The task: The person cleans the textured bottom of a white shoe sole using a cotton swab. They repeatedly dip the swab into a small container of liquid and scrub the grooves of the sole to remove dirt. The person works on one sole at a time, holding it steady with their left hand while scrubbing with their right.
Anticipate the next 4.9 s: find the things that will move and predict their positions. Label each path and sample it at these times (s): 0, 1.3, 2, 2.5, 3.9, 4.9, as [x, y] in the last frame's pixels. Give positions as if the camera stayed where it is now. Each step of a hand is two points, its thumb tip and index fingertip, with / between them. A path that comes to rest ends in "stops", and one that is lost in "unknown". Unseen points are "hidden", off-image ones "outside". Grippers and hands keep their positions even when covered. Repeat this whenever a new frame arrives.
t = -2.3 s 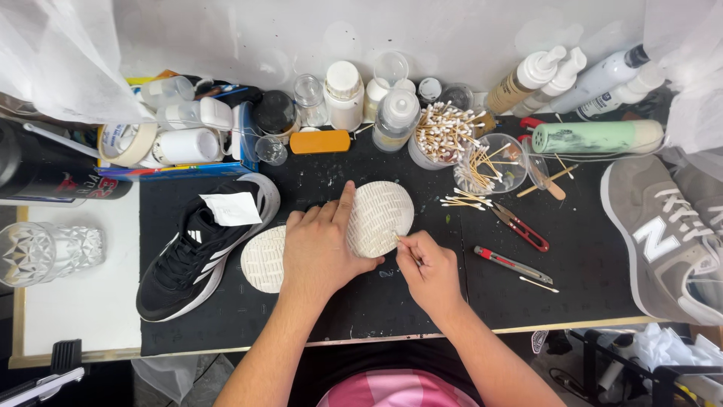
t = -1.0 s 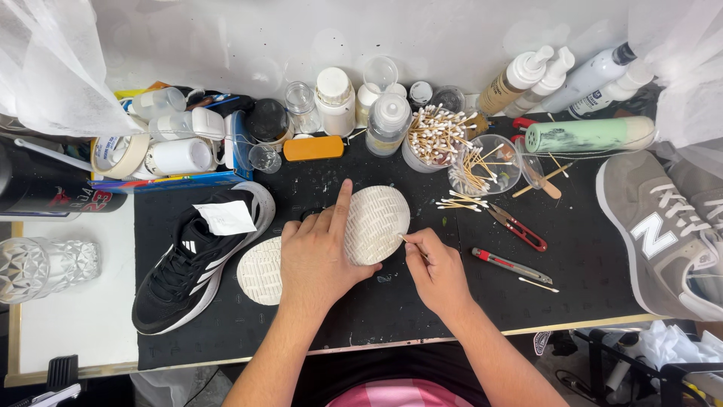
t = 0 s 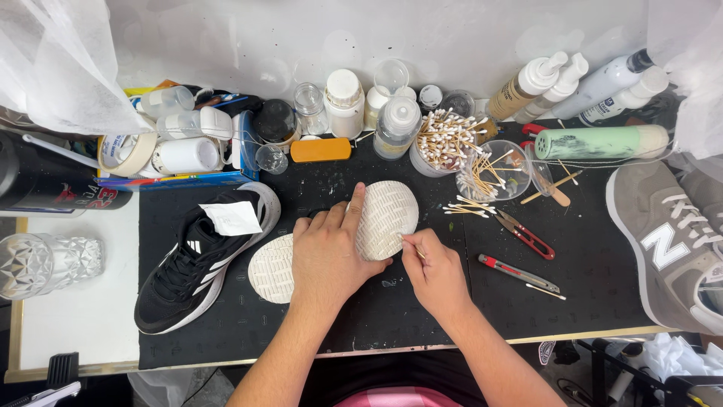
wooden cotton swab: [412, 246] [410, 244] [407, 247] [405, 249] [483, 161] hidden
right hand: [405, 244]/[407, 241] [403, 242]/[405, 240] [400, 244]/[402, 242] [399, 246]/[400, 242] [476, 166]/[472, 154] [463, 169]/[457, 142]

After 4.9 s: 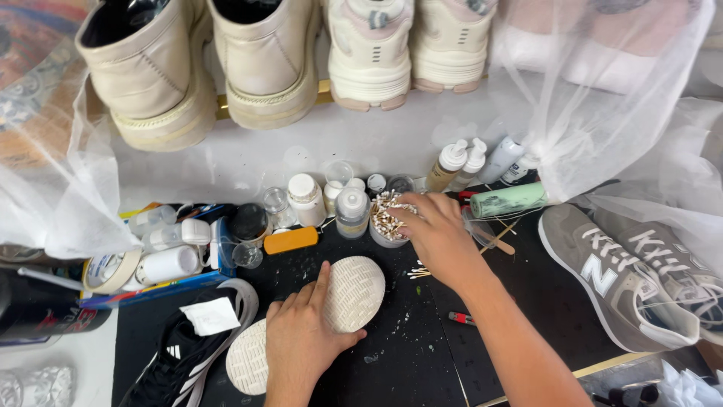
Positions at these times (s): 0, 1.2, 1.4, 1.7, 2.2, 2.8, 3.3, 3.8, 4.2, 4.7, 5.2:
wooden cotton swab: hidden [417, 269] [408, 266] [407, 268] [407, 208] [378, 196] [375, 203] [385, 311] [391, 319] [384, 312] [377, 311]
right hand: [406, 236]/[396, 215] [421, 278]/[424, 272] [413, 273]/[415, 267] [415, 279]/[417, 274] [403, 211]/[402, 207] [367, 192]/[377, 198] [374, 204]/[379, 214] [386, 316]/[383, 309] [387, 325]/[386, 313] [380, 316]/[378, 308] [375, 316]/[374, 307]

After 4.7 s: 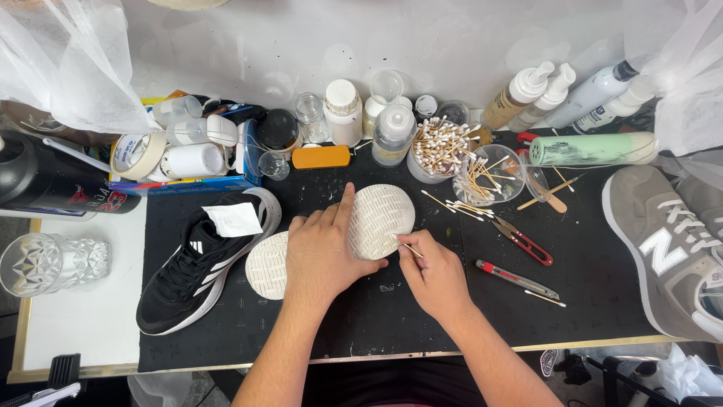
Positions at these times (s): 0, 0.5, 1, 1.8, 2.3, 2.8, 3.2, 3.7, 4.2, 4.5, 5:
wooden cotton swab: [409, 246] [403, 244] [400, 242] [397, 244] [399, 246] [401, 237] [428, 124] [425, 119] [481, 215] [459, 241] [441, 245]
left hand: [382, 273]/[344, 185] [381, 270]/[344, 184] [381, 270]/[345, 185] [381, 267]/[344, 184] [382, 269]/[344, 183] [381, 267]/[346, 182] [383, 273]/[345, 185] [384, 273]/[346, 186] [400, 238]/[359, 160] [415, 132]/[398, 103] [407, 123]/[397, 99]
right hand: [404, 250]/[403, 242] [400, 249]/[400, 240] [398, 249]/[397, 241] [395, 252]/[396, 242] [396, 252]/[397, 243] [398, 240]/[399, 231] [419, 123]/[429, 126] [413, 116]/[425, 127] [477, 207]/[478, 210] [454, 239]/[456, 236] [435, 245]/[440, 240]

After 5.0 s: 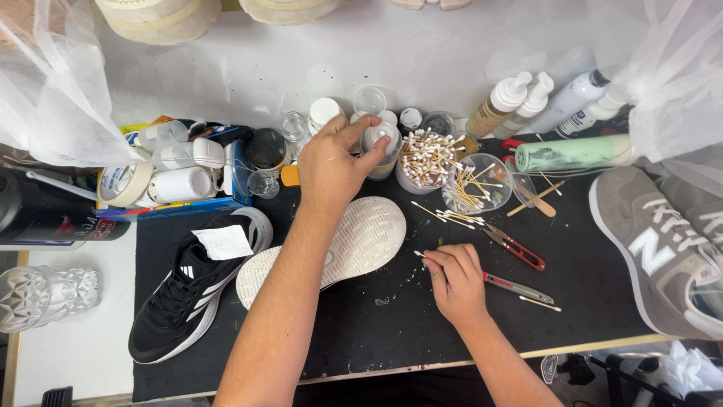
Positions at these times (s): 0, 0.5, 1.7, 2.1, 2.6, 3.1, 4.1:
wooden cotton swab: [429, 259] [436, 258] [413, 135] [400, 134] [403, 259] [402, 275] [400, 267]
left hand: [387, 142]/[376, 120] [388, 143]/[375, 122] [358, 284]/[329, 208] [370, 291]/[329, 217] [365, 298]/[325, 217] [365, 295]/[332, 213] [368, 292]/[332, 214]
right hand: [423, 259]/[428, 253] [430, 256]/[435, 251] [407, 132]/[413, 133] [397, 134]/[403, 130] [399, 261]/[396, 251] [394, 275]/[393, 267] [390, 267]/[392, 261]

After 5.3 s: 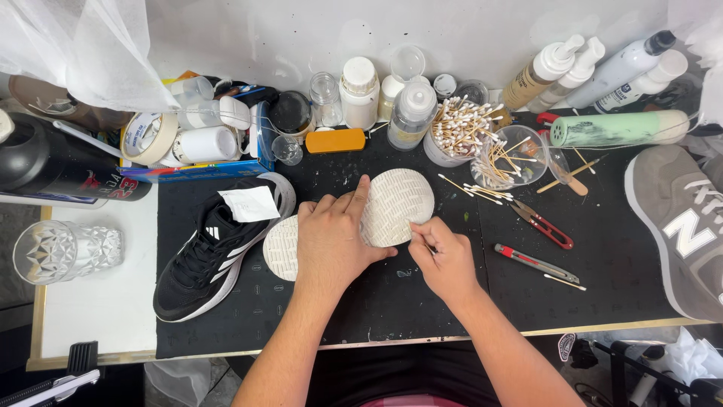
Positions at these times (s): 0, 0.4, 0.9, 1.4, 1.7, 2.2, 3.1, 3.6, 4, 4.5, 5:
wooden cotton swab: [421, 235] [420, 234] [420, 242] [418, 243] [417, 242] [414, 240] [430, 236] [409, 247] [417, 231] stops

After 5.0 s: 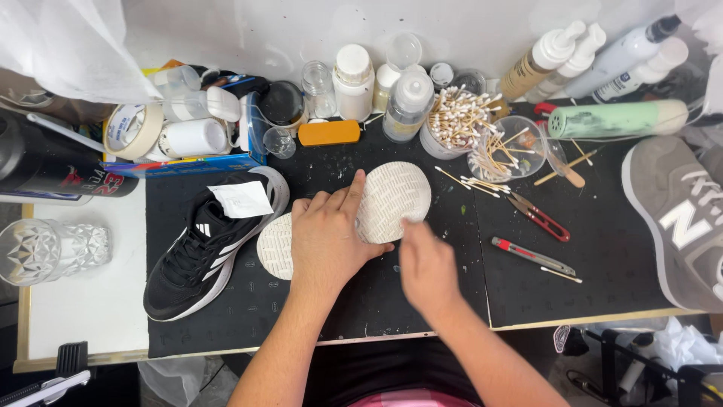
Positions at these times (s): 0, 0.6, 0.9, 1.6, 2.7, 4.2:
shoe with white textured sole: [343, 220] [344, 221] [346, 219] [344, 219] [335, 230] [324, 231]
wooden cotton swab: [410, 230] [397, 236] [395, 237] [418, 217] [455, 228] [435, 232]
left hand: [387, 257]/[355, 173] [388, 248]/[357, 171] [383, 249]/[360, 170] [388, 254]/[357, 169] [373, 270]/[313, 191] [403, 240]/[378, 165]
right hand: [404, 238]/[401, 224] [395, 241]/[391, 227] [394, 241]/[392, 226] [412, 225]/[408, 215] [449, 234]/[452, 229] [436, 238]/[448, 236]

